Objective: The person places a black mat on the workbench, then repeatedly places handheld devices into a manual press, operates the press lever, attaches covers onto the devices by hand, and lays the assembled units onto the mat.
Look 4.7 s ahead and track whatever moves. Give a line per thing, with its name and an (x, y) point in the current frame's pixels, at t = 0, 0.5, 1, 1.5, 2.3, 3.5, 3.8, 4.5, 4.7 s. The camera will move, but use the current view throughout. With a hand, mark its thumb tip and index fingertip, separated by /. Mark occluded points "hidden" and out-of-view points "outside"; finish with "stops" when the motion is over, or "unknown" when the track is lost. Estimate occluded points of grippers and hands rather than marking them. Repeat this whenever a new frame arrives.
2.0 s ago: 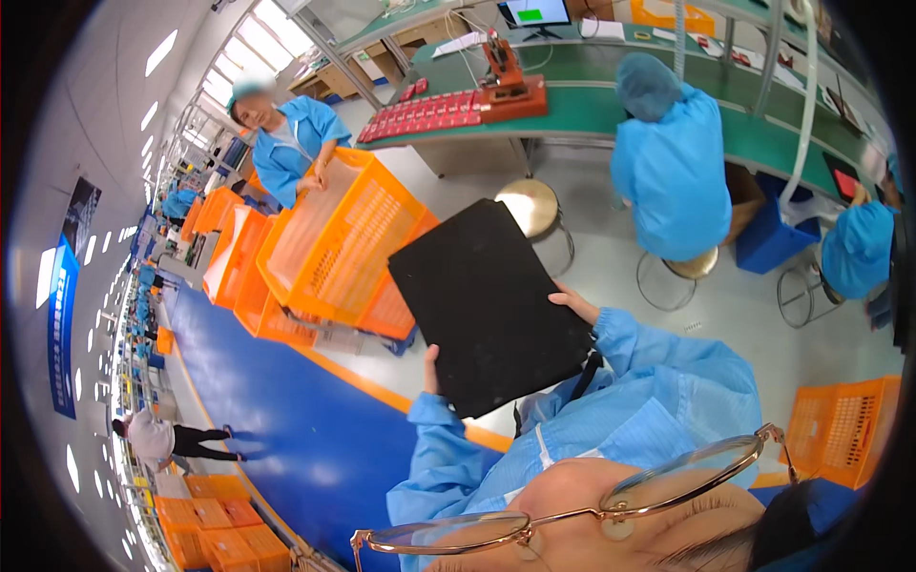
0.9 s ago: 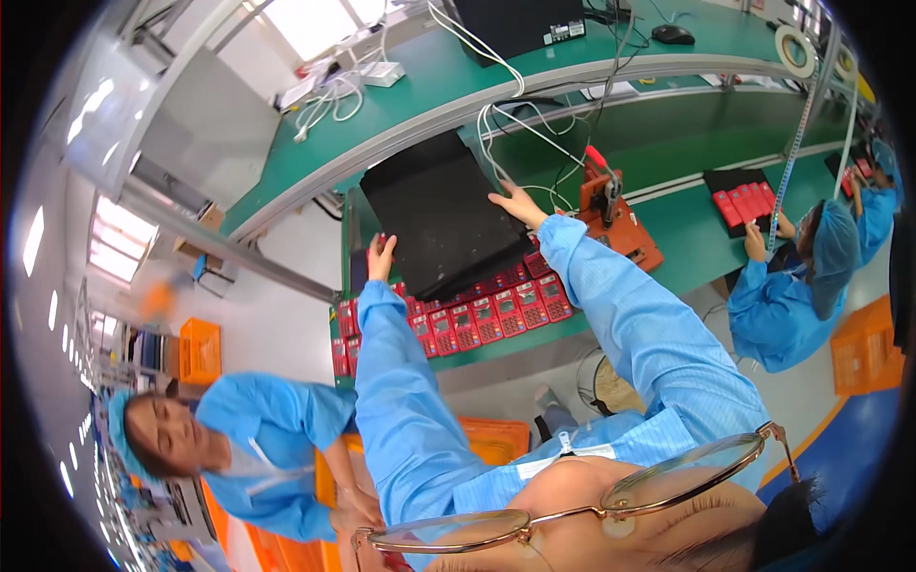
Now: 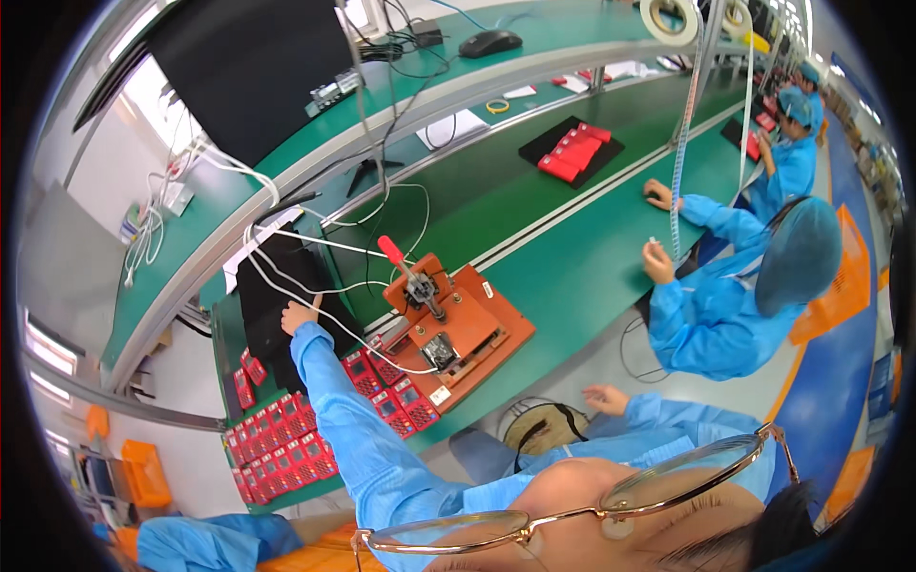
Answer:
black mat: hidden (289, 278) (270, 380) (485, 287) (589, 266) stops
red-handled press lever: (391, 250) (391, 250) (391, 250) (391, 250) (391, 250) (391, 250) (391, 250) (464, 313) (452, 298)
red handheld keypad device: (415, 403) (415, 403) (415, 403) (415, 403) (404, 391) (473, 347) stops
red handheld keypad device: (392, 415) (392, 415) (392, 415) (392, 415) (392, 415) (392, 415) (392, 401) (435, 392) (493, 332)
left hand: (321, 288)/(294, 297) (310, 287)/(280, 279) (291, 454)/(286, 456) (457, 448)/(442, 451) (409, 407)/(394, 395) (438, 426)/(423, 425) (417, 410)/(391, 409) (461, 399)/(430, 382) (507, 351)/(493, 305)
right hand: (585, 403)/(581, 391) (555, 370)/(548, 359) (464, 442)/(429, 399) (558, 322)/(544, 303) (551, 359)/(561, 328) (488, 345)/(474, 332) (511, 289)/(501, 280) (486, 397)/(445, 344) (468, 365)/(450, 318)

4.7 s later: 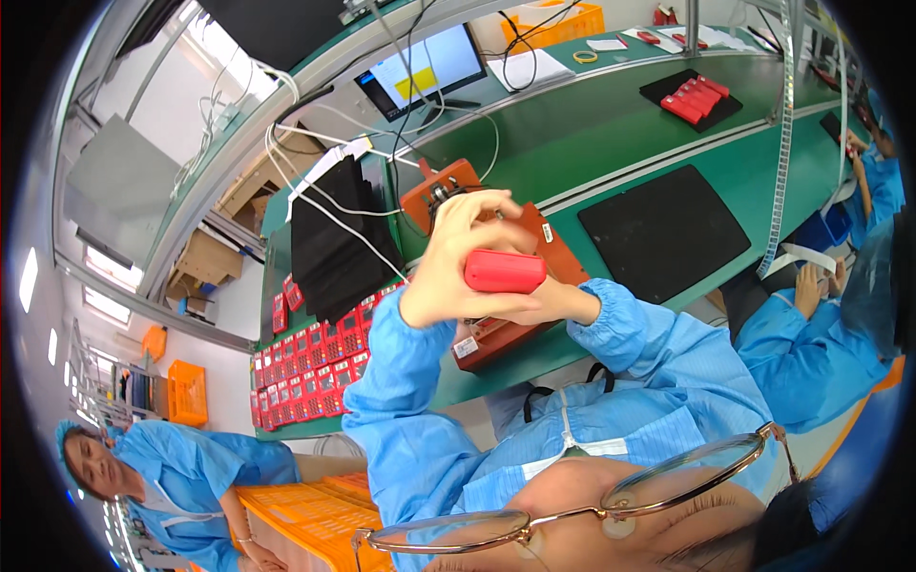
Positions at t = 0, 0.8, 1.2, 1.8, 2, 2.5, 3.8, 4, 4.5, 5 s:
red-handled press lever: (462, 225) (414, 150) (414, 150) (414, 150) (414, 150) (466, 244) (418, 147) stops
red handheld keypad device: (512, 299) (512, 299) (511, 302) (447, 388) (443, 408) (455, 338) (695, 206) stops
red handheld keypad device: (504, 272) (662, 261) (613, 253) (498, 305) (512, 298) (512, 298) (512, 298) (512, 298) (512, 298) (432, 364)
red handheld keypad device: hidden hidden hidden hidden hidden hidden (387, 356) (382, 371) (585, 305) (509, 305)
left hand: (527, 305)/(516, 241) (372, 245)/(356, 244) (492, 323)/(468, 290) (433, 352)/(428, 318) (423, 368)/(423, 328) (421, 355)/(398, 319) (396, 347)/(366, 347) (381, 363)/(375, 363) (493, 325)/(468, 309) (401, 374)/(408, 341)
right hand: (478, 318)/(460, 252) (678, 262)/(645, 254) (622, 280)/(609, 244) (503, 318)/(491, 291) (531, 251)/(516, 238) (476, 340)/(446, 292) (682, 247)/(689, 214) (601, 299)/(591, 264) (589, 320)/(571, 294) (532, 306)/(507, 285)

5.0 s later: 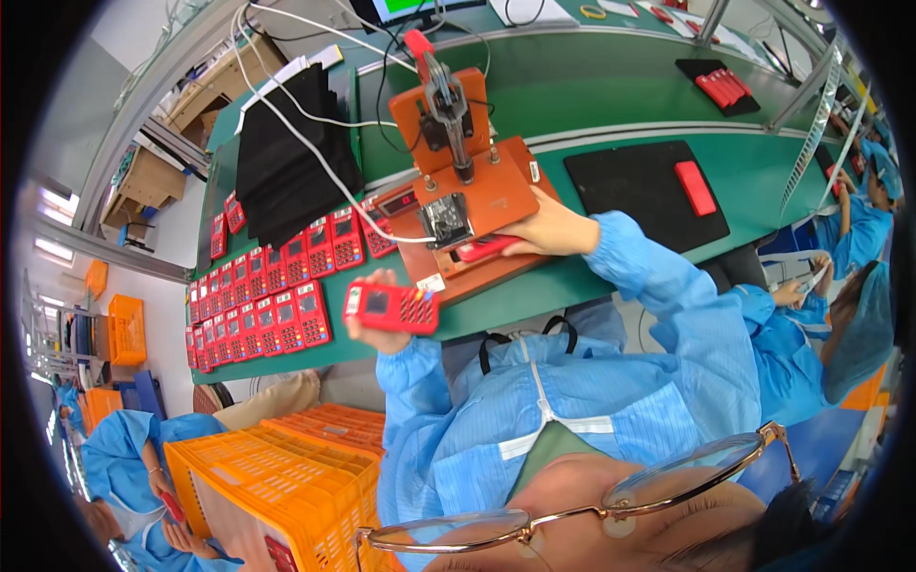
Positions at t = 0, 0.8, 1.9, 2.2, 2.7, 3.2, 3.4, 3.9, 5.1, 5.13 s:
red-handled press lever: (418, 44) (418, 44) (449, 76) (414, 48) (414, 48) (414, 48) (414, 48) (414, 48) (471, 168) (472, 168)
red handheld keypad device: (391, 307) (402, 353) (665, 194) (664, 189) (674, 194) stops
red handheld keypad device: (487, 247) (491, 237) (491, 237) (491, 237) (491, 237) (491, 237) (488, 237) (376, 342) (603, 190) (616, 194)
red handheld keypad device: (312, 313) (312, 313) hidden hidden (341, 304) (623, 222) (597, 220) (477, 241) hidden hidden
left hand: (353, 316)/(362, 276) (372, 357)/(371, 318) (490, 2)/outside (334, 183)/(293, 175) (331, 298)/(329, 299) (465, 258)/(439, 224) (467, 257)/(449, 217) (331, 347)/(346, 309) (528, 181)/(525, 141) (527, 178)/(526, 143)
right hand: (509, 251)/(486, 224) (496, 101)/(488, 65) (668, 193)/(675, 180) (675, 211)/(684, 187) (542, 292)/(536, 235) (625, 237)/(615, 201) (603, 246)/(588, 207) (491, 249)/(471, 225) (599, 208)/(601, 174) (613, 200)/(619, 171)

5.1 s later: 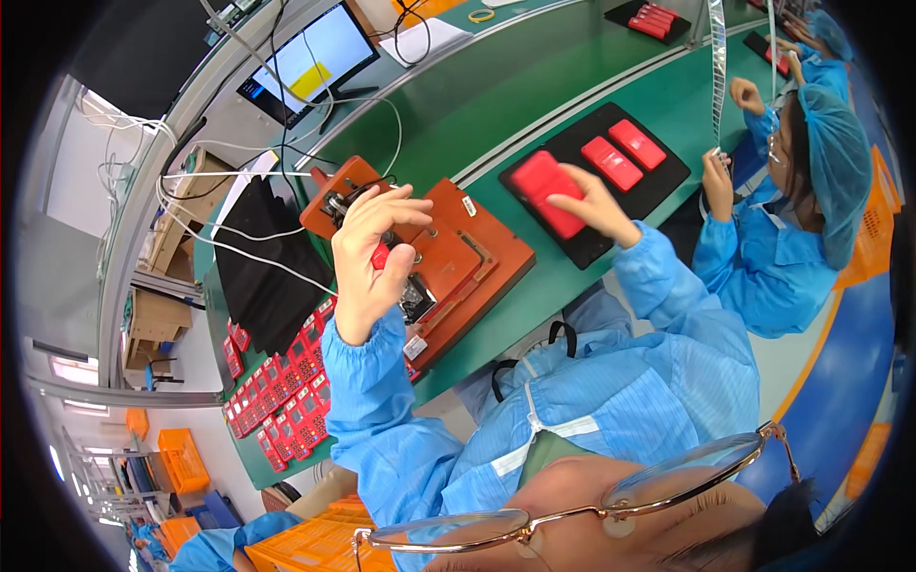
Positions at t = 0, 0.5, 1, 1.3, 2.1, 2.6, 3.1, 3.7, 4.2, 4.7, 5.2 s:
red-handled press lever: (379, 256) (297, 157) (297, 157) (297, 157) (297, 157) (297, 157) (405, 257) (339, 205) (290, 165) (296, 150) (296, 150)
red handheld keypad device: (551, 194) (594, 183) (605, 179) stops
red handheld keypad device: hidden (451, 294) (451, 294) (451, 294) (403, 361) (402, 449) (399, 415) (470, 315) (587, 241) (555, 206) (456, 296)
red handheld keypad device: (385, 360) (385, 360) (385, 360) (433, 396) (477, 280) (456, 294) (456, 294) (456, 294) (456, 294) (456, 294) (392, 390)
left hand: (422, 248)/(420, 208) (285, 187)/(270, 175) (398, 373)/(375, 361) (391, 403)/(407, 372) (375, 380)/(373, 343) (367, 457)/(370, 425) (361, 431)/(361, 392) (465, 307)/(437, 200) (274, 116)/(257, 113) (443, 327)/(406, 298) (360, 407)/(360, 365)
right hand: (550, 202)/(547, 170) (593, 203)/(595, 170) (546, 256)/(525, 227) (511, 403)/(475, 330) (496, 281)/(470, 258) (485, 237)/(459, 222) (392, 288)/(376, 289) (464, 364)/(406, 294) (580, 259)/(558, 240) (568, 230)/(558, 185) (475, 295)/(450, 274)

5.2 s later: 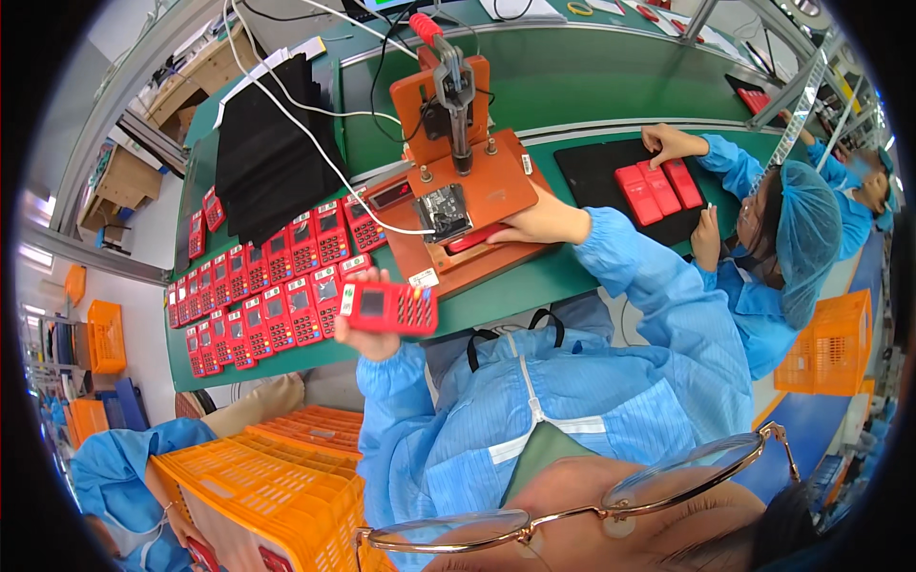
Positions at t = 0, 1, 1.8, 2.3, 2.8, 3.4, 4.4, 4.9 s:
red-handled press lever: (425, 29) (471, 171) (471, 129) (423, 29) stops
red handheld keypad device: (477, 237) hidden hidden (480, 238) (459, 252) (581, 206) (587, 211) hidden
red handheld keypad device: (388, 307) (429, 281) (598, 205) (606, 193) (616, 195) (616, 195) (616, 195) hidden
left hand: (341, 317)/(352, 275) (382, 314)/(360, 252) (543, 108)/(531, 66) (378, 250)/(366, 242) (440, 272)/(421, 238) (603, 288)/(593, 242) (611, 289)/(614, 248) (613, 289)/(615, 252)
right hand: (495, 243)/(478, 216) (462, 296)/(442, 213) (596, 212)/(612, 188) (595, 212)/(616, 182) (515, 308)/(512, 269) (591, 209)/(596, 189) outside outside

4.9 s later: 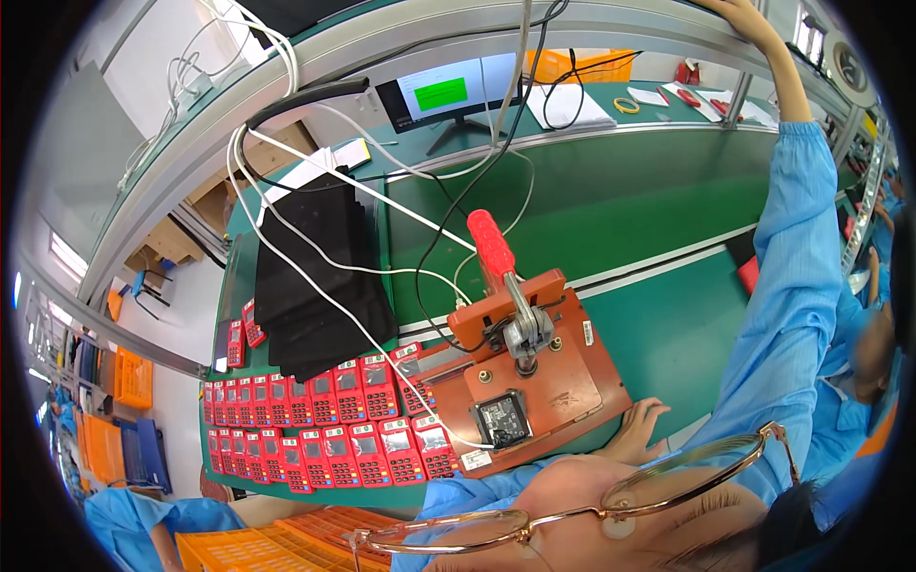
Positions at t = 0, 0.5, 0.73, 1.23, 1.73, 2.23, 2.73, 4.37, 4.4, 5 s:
black mat: hidden hidden hidden hidden hidden hidden hidden (682, 320) (682, 317) (704, 350)
red handheld keypad device: (434, 445) (434, 445) (434, 445) (434, 445) (434, 445) (434, 445) (434, 445) (431, 445) (432, 440) (536, 504)
right hand: outside outside outside outside outside outside (865, 228)/(863, 187) (705, 339)/(706, 332) (704, 342)/(703, 338) (563, 534)/(533, 483)

